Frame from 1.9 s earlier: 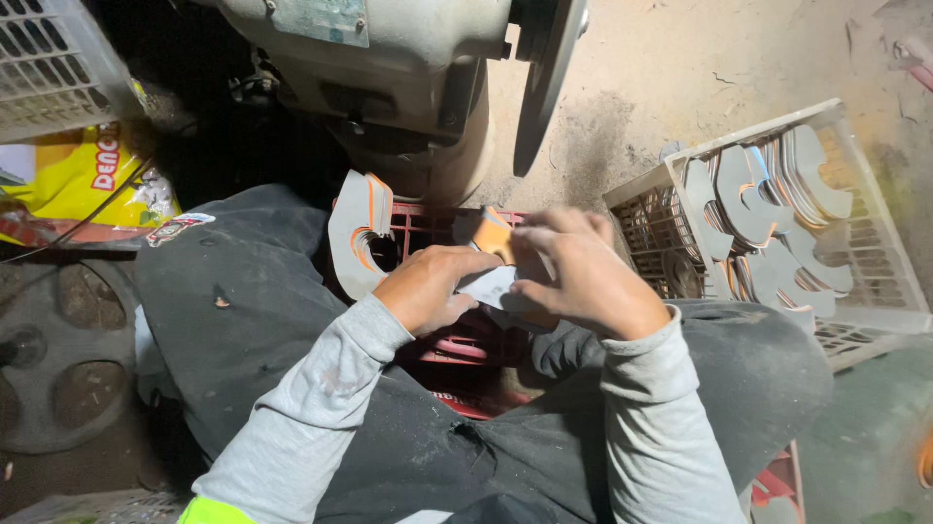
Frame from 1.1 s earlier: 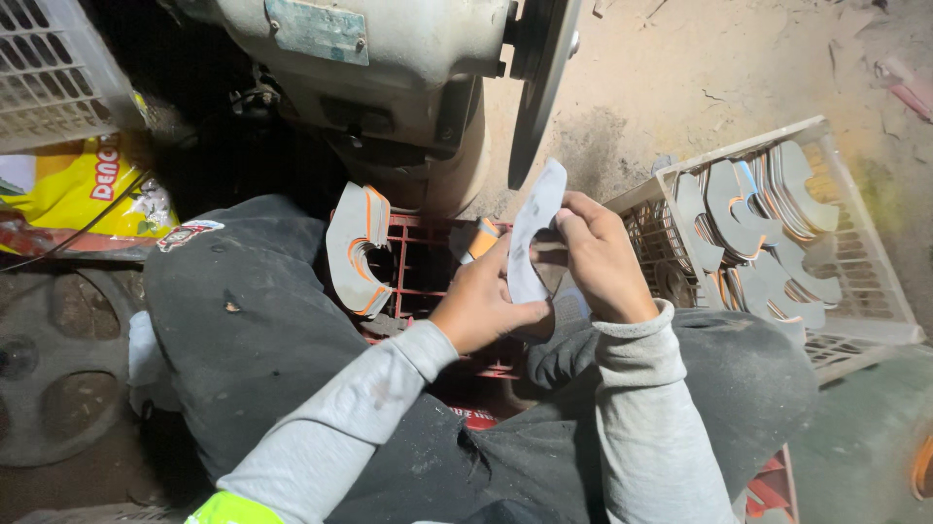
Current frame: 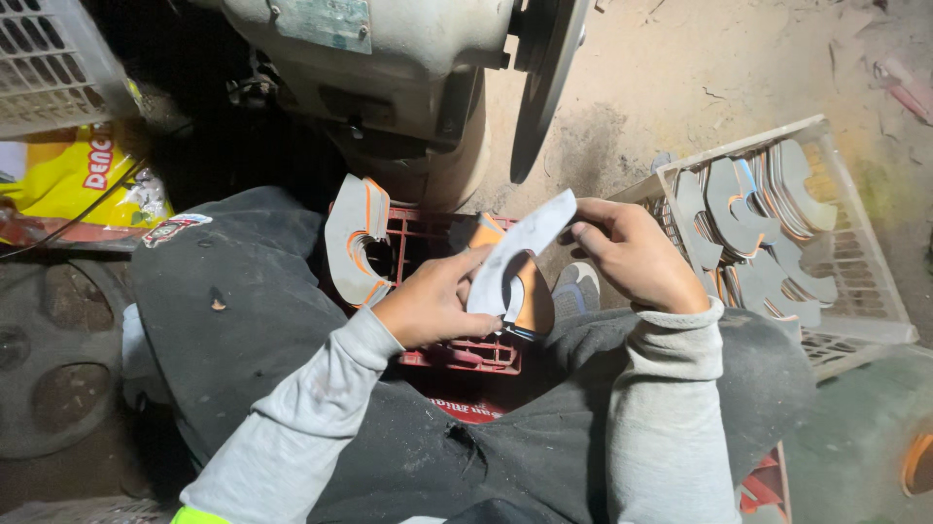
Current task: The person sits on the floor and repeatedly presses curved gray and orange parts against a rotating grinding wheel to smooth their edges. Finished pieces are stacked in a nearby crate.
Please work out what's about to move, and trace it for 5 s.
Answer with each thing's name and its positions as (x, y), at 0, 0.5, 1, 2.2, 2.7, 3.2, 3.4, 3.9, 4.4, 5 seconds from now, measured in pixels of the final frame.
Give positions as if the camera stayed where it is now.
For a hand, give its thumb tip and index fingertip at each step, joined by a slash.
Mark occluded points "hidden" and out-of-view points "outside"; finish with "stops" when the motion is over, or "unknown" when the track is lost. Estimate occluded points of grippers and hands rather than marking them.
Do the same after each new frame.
gray curved piece: (513, 247) (565, 278) (511, 253) hidden hidden hidden hidden hidden hidden hidden
stack of gray, blue and orange curved pieces: (525, 284) (525, 284) (502, 271) (497, 273) outside (860, 403) (874, 448) (841, 444) (868, 400) (870, 385)
left hand: (496, 326)/(510, 253) (481, 293)/(480, 276) (489, 236)/(455, 201) (459, 219)/(446, 214) (752, 370)/(697, 257) (746, 267)/(706, 205) (739, 340)/(756, 243) (732, 333)/(736, 269) (825, 329)/(839, 282) (811, 335)/(846, 279)
right hand: (573, 228)/(554, 215) (553, 255)/(565, 236) (500, 285)/(541, 236) (484, 275)/(499, 232) (742, 356)/(839, 349) (655, 365)/(794, 312) (624, 400)/(736, 315) (624, 427)/(646, 365) (637, 390)/(660, 344) (656, 392)/(681, 351)

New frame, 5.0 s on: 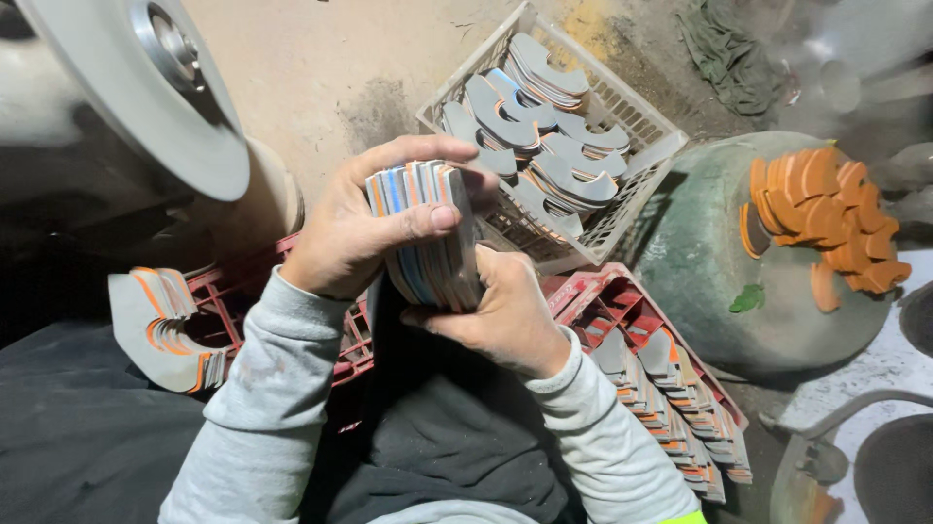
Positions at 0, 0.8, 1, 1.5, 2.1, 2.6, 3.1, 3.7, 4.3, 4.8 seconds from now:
stack of gray, blue and orange curved pieces: (426, 236) (447, 232) (551, 164) (577, 195) (578, 195) (580, 195) (579, 192) (629, 254) stops
stack of gray and orange curved pieces: (157, 332) (157, 332) (157, 332) (157, 332) (157, 332) (157, 332) (157, 332) (157, 332) (232, 319) (222, 321)
left hand: (442, 217)/(456, 160) (478, 214)/(487, 145) (474, 208)/(454, 108) (414, 195)/(411, 165) (423, 187)/(422, 163) (423, 189)/(420, 165) (417, 195)/(416, 170) (225, 253)/(224, 241) (237, 292)/(245, 284) (245, 307)/(226, 293)
right hand: (418, 325)/(422, 280) (443, 319)/(441, 279) (557, 243)/(560, 210) (583, 236)/(599, 217) (581, 234)/(590, 215) (597, 236)/(589, 215) (602, 235)/(588, 212) (554, 295)/(551, 255) (224, 391)/(231, 332) (250, 357)/(242, 321)

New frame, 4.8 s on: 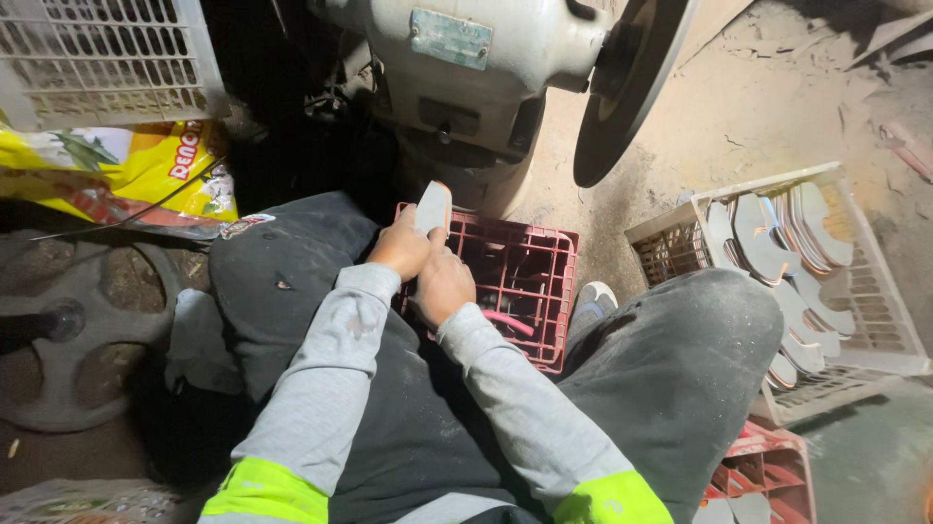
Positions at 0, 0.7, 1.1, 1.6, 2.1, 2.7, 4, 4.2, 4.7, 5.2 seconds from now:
stack of gray and orange curved pieces: (426, 233) (305, 193) (121, 194) (252, 173) (397, 188) stops
gray curved piece: (429, 218) (295, 184) (264, 182) (220, 179) (496, 158) (504, 143) (497, 166) (496, 169) (506, 167) (498, 168)
left hand: (438, 230)/(420, 211) (309, 206)/(289, 181) (149, 231)/(128, 217) unknown
right hand: (426, 272)/(435, 240) (316, 262)/(312, 226) (124, 276)/(121, 258) (235, 256)/(256, 235) (504, 187)/(506, 169) (530, 148)/(512, 101) (517, 139)/(494, 110) (516, 153)/(494, 124) (534, 164)/(513, 139) (510, 149)/(495, 114)

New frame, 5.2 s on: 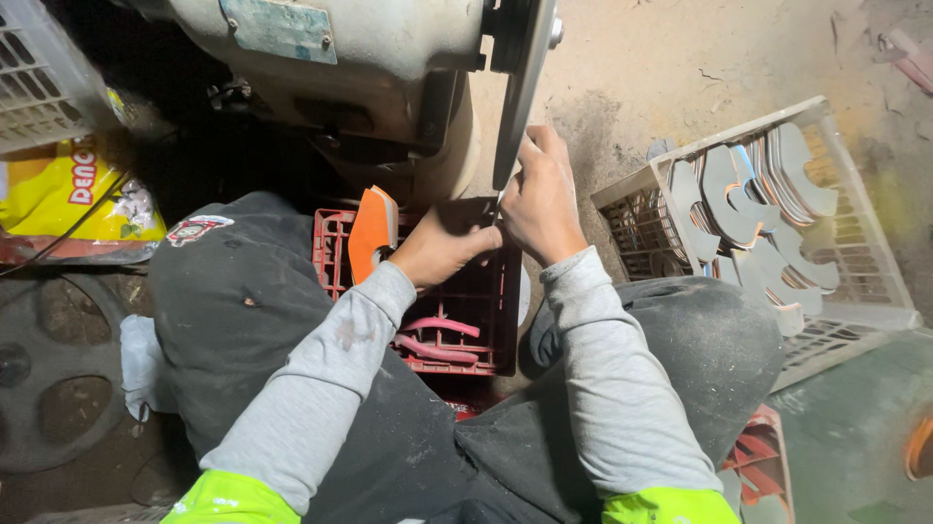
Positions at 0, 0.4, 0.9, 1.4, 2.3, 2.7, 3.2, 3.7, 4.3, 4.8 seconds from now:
gray curved piece: (503, 192) (499, 225) (503, 191) (493, 242) (497, 211) (491, 273) (501, 270) (500, 197) (491, 236) (499, 211)
left hand: (499, 237)/(495, 230) (489, 289)/(485, 250) (504, 239)/(500, 230) (485, 305)/(484, 273) (497, 265)/(492, 243) (487, 350)/(466, 319) (504, 324)/(483, 248) (508, 239)/(513, 216) (499, 292)/(490, 243) (506, 251)/(512, 237)
right hand: (517, 172)/(501, 131) (538, 220)/(511, 199) (507, 172)/(501, 125) (519, 246)/(499, 224) (500, 197)/(495, 154) (514, 307)/(495, 258) (543, 236)/(547, 232) (540, 174)/(511, 136) (544, 215)/(521, 211) (531, 176)/(512, 163)

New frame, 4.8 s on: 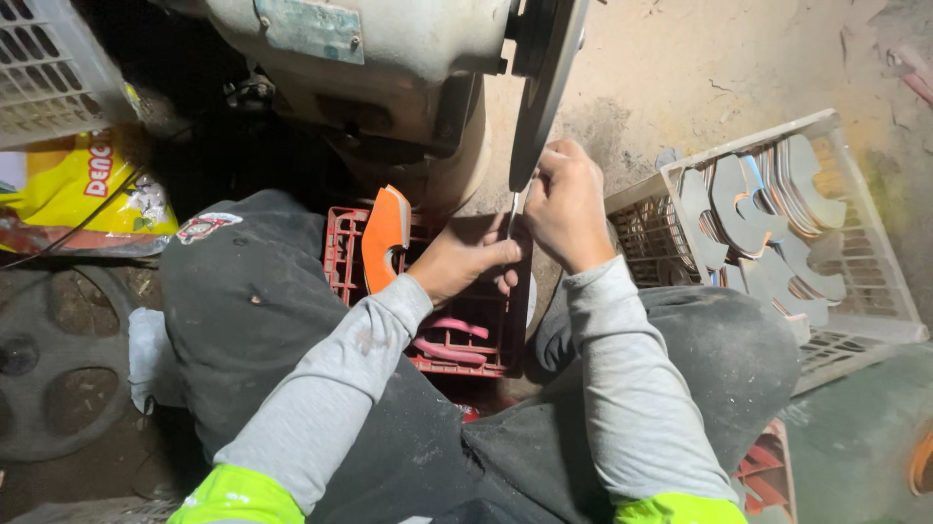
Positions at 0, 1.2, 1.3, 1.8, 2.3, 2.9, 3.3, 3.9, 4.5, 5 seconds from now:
gray curved piece: (513, 211) (504, 220) (509, 217) (511, 220) (511, 246) (528, 212) (518, 203) (513, 247) (524, 218) (519, 249)
left hand: (519, 251)/(525, 238) (510, 279)/(492, 228) (516, 277)/(499, 230) (510, 274)/(518, 244) (477, 281)/(486, 238) (522, 281)/(512, 228) (521, 238)/(509, 232) (484, 301)/(489, 259) (519, 278)/(528, 245) (502, 316)/(501, 276)
right hand: (547, 177)/(528, 164) (558, 208)/(534, 199) (566, 210)/(536, 199) (552, 194)/(531, 187) (553, 236)/(535, 224) (534, 217)/(546, 207) (550, 178)/(529, 149) (544, 249)/(523, 231) (552, 205)/(532, 175) (535, 255)/(525, 223)

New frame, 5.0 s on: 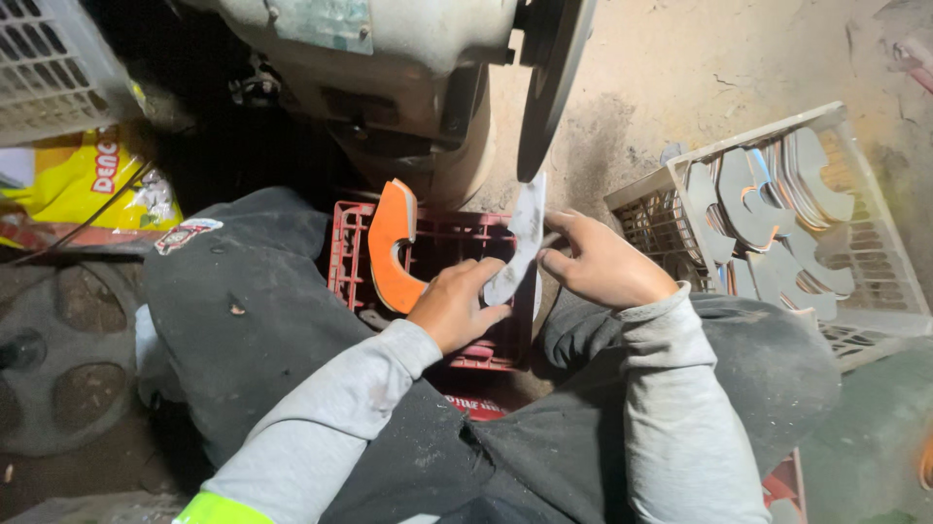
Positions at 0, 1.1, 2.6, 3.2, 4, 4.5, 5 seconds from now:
stack of gray and orange curved pieces: (389, 247) (389, 247) (390, 251) (384, 225) stops
gray curved piece: (525, 242) (541, 215) (491, 250) (524, 285) stops
orange curved piece: (383, 247) (383, 247) (388, 240) (484, 252) (531, 176) (528, 189) (531, 181)
left hand: (507, 309)/(506, 269) (522, 292)/(513, 235) (409, 224)/(387, 171) (462, 264)/(433, 218) (530, 210)/(516, 224) (526, 233)/(510, 234) (517, 254)/(511, 236)
right hand: (542, 247)/(531, 215) (548, 224)/(550, 208) (507, 247)/(496, 222) (521, 235)/(522, 233) (555, 132)/(535, 101) (555, 154)/(531, 124) (559, 176)/(537, 153)

